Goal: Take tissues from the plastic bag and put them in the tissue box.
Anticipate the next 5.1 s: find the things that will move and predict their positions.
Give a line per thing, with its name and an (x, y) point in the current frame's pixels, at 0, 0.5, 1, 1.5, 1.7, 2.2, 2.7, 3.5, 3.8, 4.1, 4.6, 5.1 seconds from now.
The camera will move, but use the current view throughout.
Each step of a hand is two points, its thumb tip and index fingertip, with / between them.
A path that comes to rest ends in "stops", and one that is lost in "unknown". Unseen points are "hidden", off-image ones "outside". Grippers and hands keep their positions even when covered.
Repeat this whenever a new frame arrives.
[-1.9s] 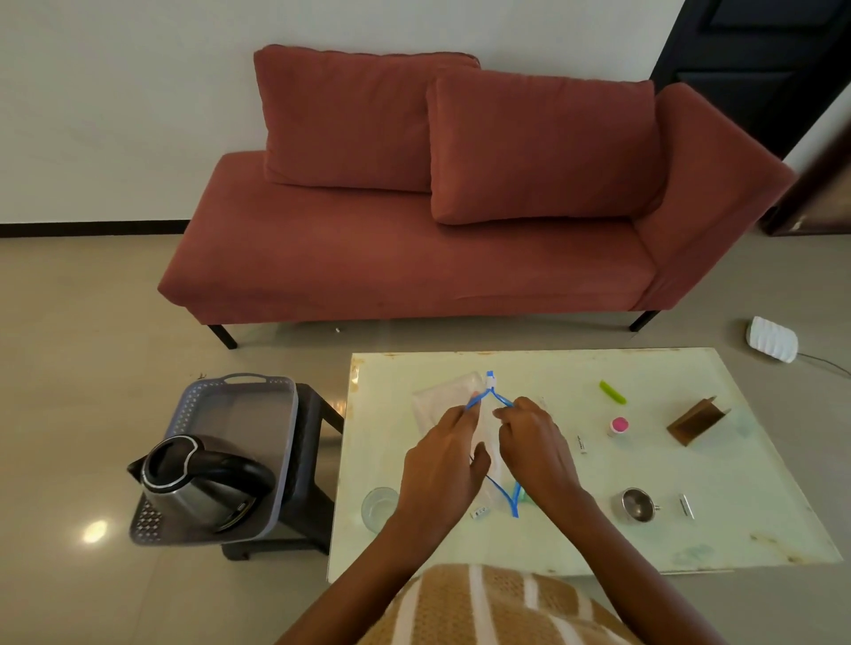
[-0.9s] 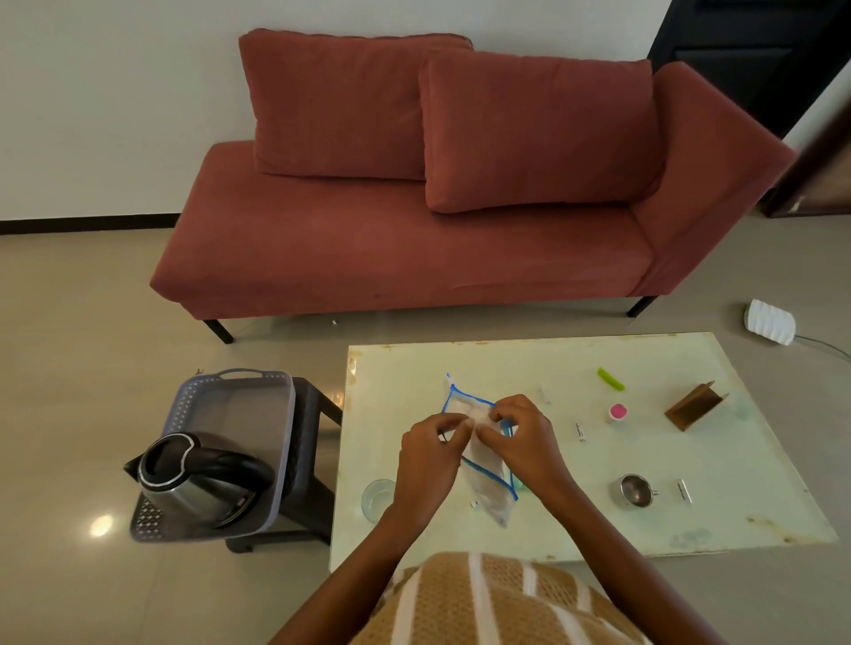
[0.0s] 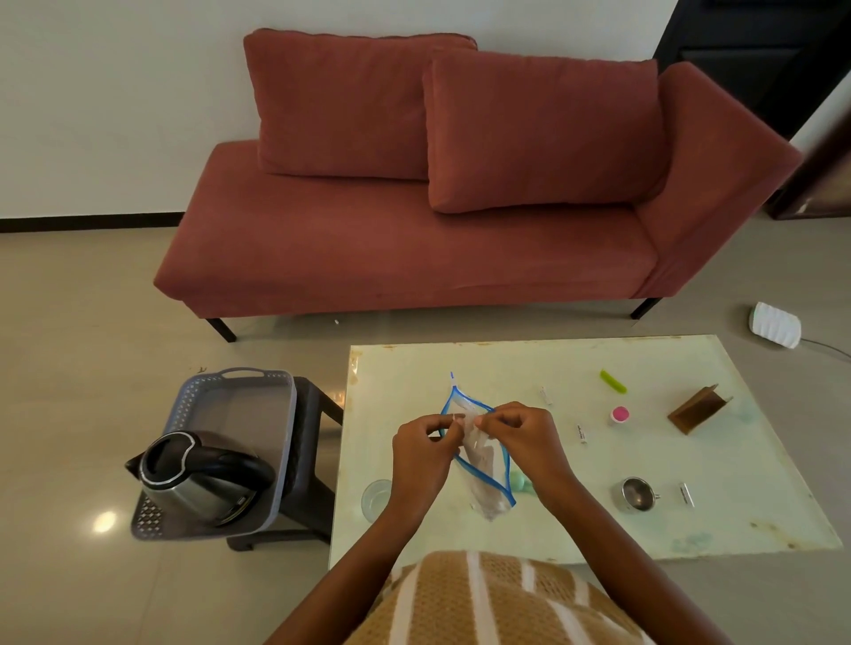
clear zip bag with blue seal: (481, 455) (479, 449) (493, 470) (479, 432) (479, 440) (452, 438) (382, 437) (392, 396) stops
white tissues: (479, 442) (476, 439) (485, 457) (475, 428) (484, 424) (505, 358) (527, 331) (482, 418) (457, 403) (448, 425) (486, 434) (645, 446)
left hand: (461, 414)/(467, 420) (460, 418)/(458, 420) (448, 416)/(471, 426) (445, 443)/(420, 377) (432, 450)/(429, 426) (409, 449)/(411, 443) (365, 440)/(367, 423) (371, 429)/(368, 441) (388, 372)/(407, 389) (392, 374)/(425, 391) (451, 421)/(461, 400) (611, 421)/(631, 406)
right hand: (478, 412)/(477, 418) (484, 412)/(479, 418) (459, 430)/(472, 427) (490, 421)/(488, 420) (497, 397)/(494, 394) (543, 339)/(541, 335) (574, 318)/(569, 296) (492, 412)/(487, 399) (473, 389)/(462, 370) (488, 404)/(480, 380) (519, 438)/(523, 400) (715, 443)/(722, 434)

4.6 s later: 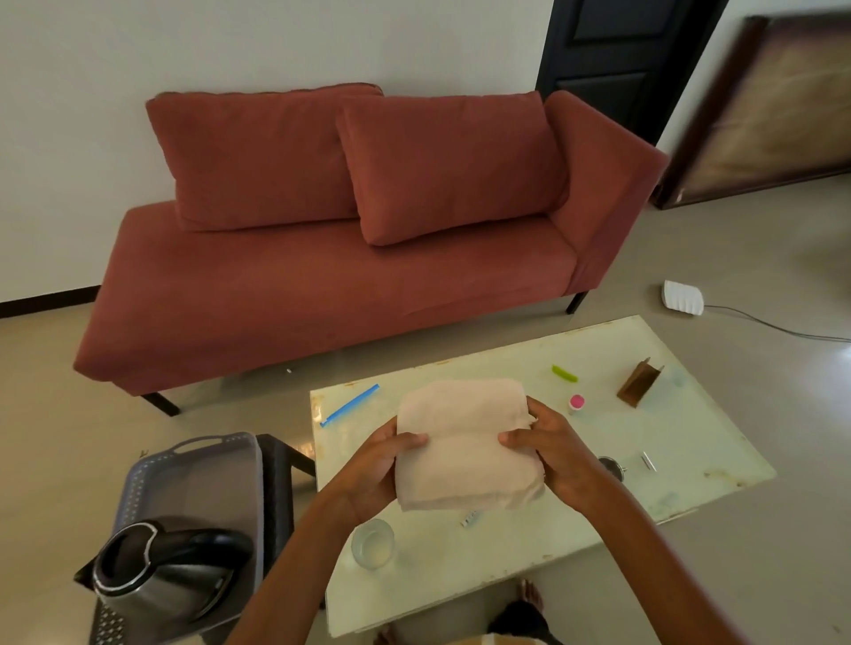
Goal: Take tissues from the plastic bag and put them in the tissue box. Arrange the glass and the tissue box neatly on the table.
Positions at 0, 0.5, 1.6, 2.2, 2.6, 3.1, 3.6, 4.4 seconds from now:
white tissues: (465, 444) (619, 419) (661, 376) (698, 382) (679, 370) (648, 374) stops
left hand: (431, 438)/(437, 416) (571, 405)/(585, 388) (632, 385)/(621, 350) (697, 393)/(666, 380) (666, 379)/(651, 378) (636, 387)/(641, 385) (631, 390)/(635, 390) (479, 465)/(480, 452)
right hand: (496, 440)/(492, 403) (657, 405)/(660, 394) (731, 341)/(697, 325) (728, 377)/(717, 370) (703, 365)/(696, 360) (658, 358)/(658, 355) (673, 351)/(667, 348) (514, 453)/(507, 451)

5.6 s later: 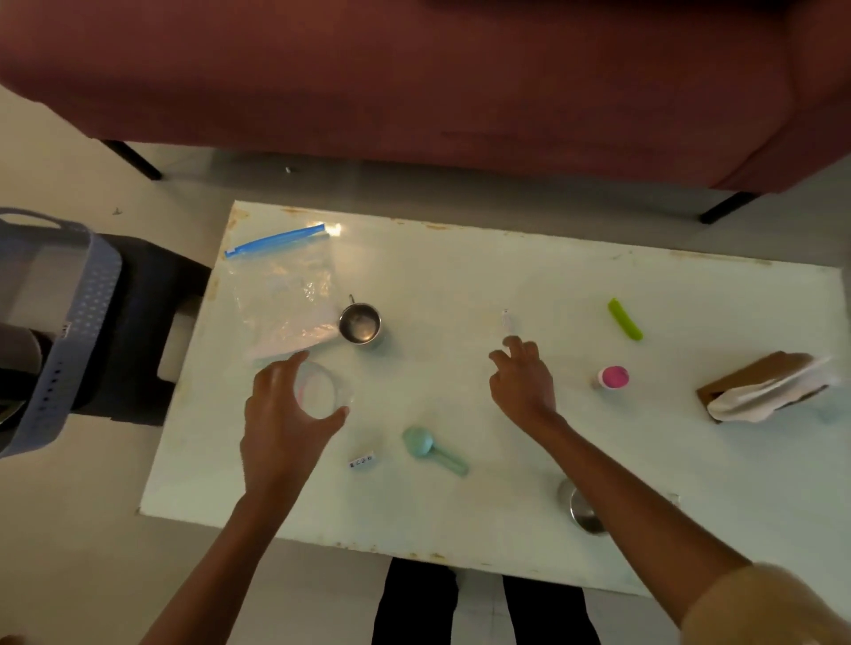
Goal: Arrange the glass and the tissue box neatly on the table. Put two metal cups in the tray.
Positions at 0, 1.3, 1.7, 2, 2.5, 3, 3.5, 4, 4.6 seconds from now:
white tissues: (771, 394) (771, 394) (750, 343) (733, 300) (578, 275) (573, 269) (573, 290) stops
brown wooden tissue box: (761, 383) (761, 383) (725, 341) (696, 307) (561, 285) (560, 280) (559, 290) stops
clear drinking glass: (319, 391) (483, 307) (482, 307) (482, 307) (488, 288) (498, 266) (503, 272) stops
left hand: (353, 408)/(306, 353) (514, 331)/(505, 274) (522, 330)/(478, 267) (517, 331)/(469, 276) (517, 304)/(475, 255) (522, 282)/(487, 232) (494, 288)/(466, 250) (379, 368)/(371, 344) (386, 338)/(358, 310)
right hand: (504, 374)/(496, 362) (735, 356)/(820, 354) unknown

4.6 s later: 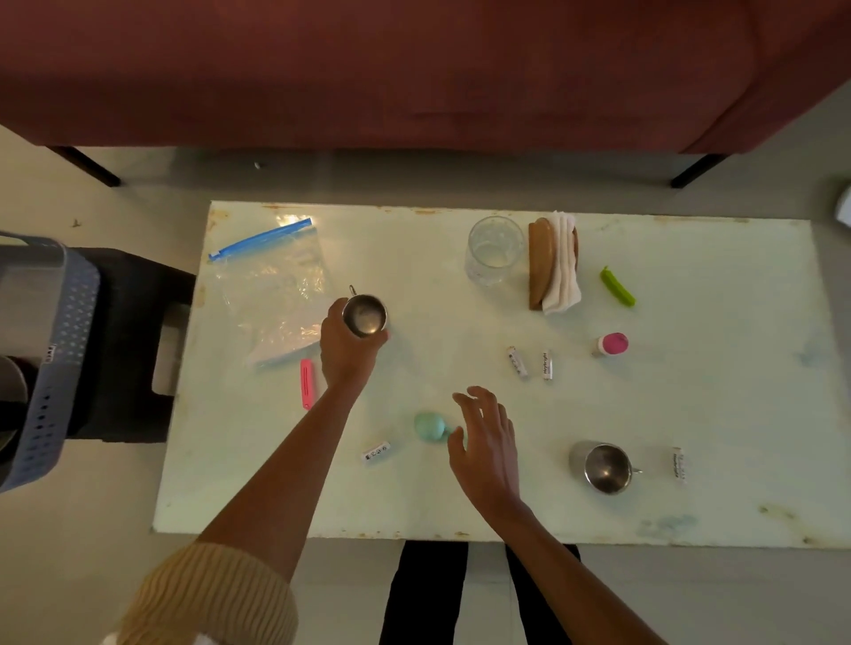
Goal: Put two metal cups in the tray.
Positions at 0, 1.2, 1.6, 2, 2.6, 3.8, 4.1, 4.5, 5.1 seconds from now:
small metal cup: (364, 315) (531, 541) outside outside outside outside outside outside outside
small metal cup: (605, 468) (642, 521) outside outside outside (41, 264) stops
left hand: (390, 329)/(357, 304) (594, 594)/(509, 489) outside outside outside outside outside outside outside
right hand: (461, 435)/(453, 402) (657, 573)/(622, 489) outside/(428, 631) outside outside (34, 288)/(4, 289) (34, 295)/(10, 282) outside outside/(7, 286)

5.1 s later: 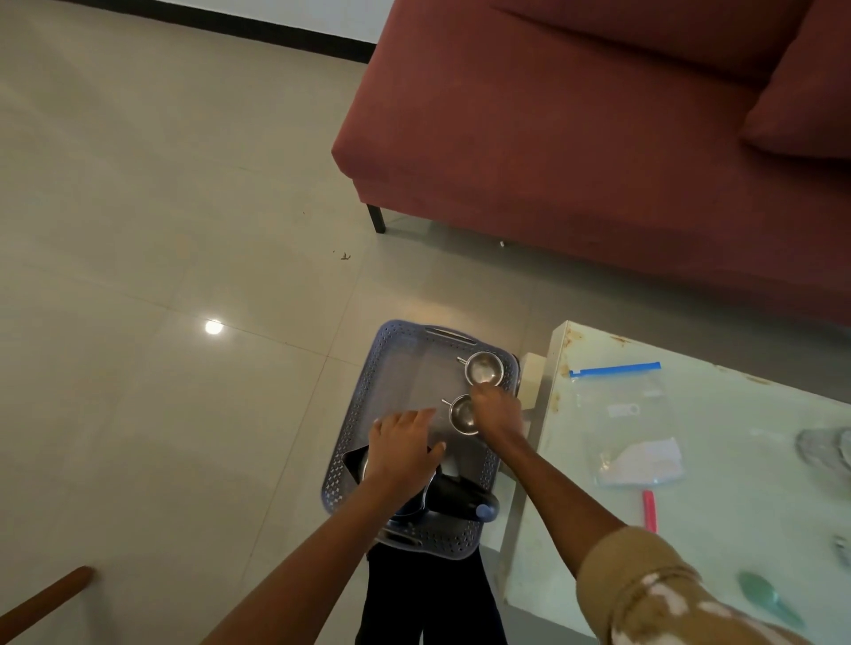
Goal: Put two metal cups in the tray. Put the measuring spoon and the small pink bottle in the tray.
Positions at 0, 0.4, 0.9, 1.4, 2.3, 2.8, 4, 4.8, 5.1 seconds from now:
mint green measuring spoon: (767, 597) (767, 597) (767, 597) (767, 597) (767, 597) (767, 597) (764, 593) (795, 595) (793, 589)
left hand: (444, 437)/(435, 403) (443, 439)/(439, 416) (445, 443)/(442, 419) (445, 449)/(445, 427) (518, 544)/(521, 531) outside outside (843, 637)/(818, 624) (835, 625)/(841, 631)
right hand: (482, 402)/(478, 388) (488, 441)/(488, 421) (494, 421)/(498, 400) (499, 411)/(502, 399) (541, 547)/(530, 534) outside (823, 629)/(808, 602) outside/(847, 608) outside

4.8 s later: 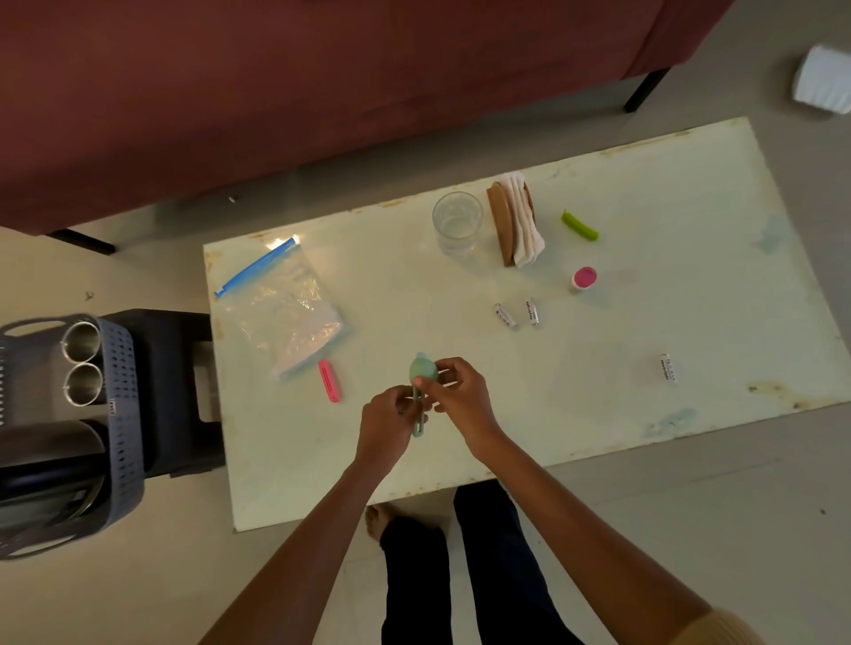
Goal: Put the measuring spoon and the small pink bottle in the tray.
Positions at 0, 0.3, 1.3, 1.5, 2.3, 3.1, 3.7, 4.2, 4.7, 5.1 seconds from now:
mint green measuring spoon: (422, 380) (417, 376) (345, 391) (249, 468) outside outside outside outside (68, 394) (87, 405)
small pink-capped bottle: (584, 278) (584, 278) (416, 383) (308, 466) outside (90, 417) stops
left hand: (423, 397)/(420, 396) (414, 392)/(421, 393) (350, 424)/(356, 412) (236, 520)/(246, 499) outside outside outside outside outside outside
right hand: (413, 377)/(428, 370) (508, 327)/(516, 314) (420, 385)/(433, 370) (311, 460)/(323, 448) outside (89, 418)/(99, 406) outside outside (25, 399)/(30, 385) (50, 409)/(57, 395)

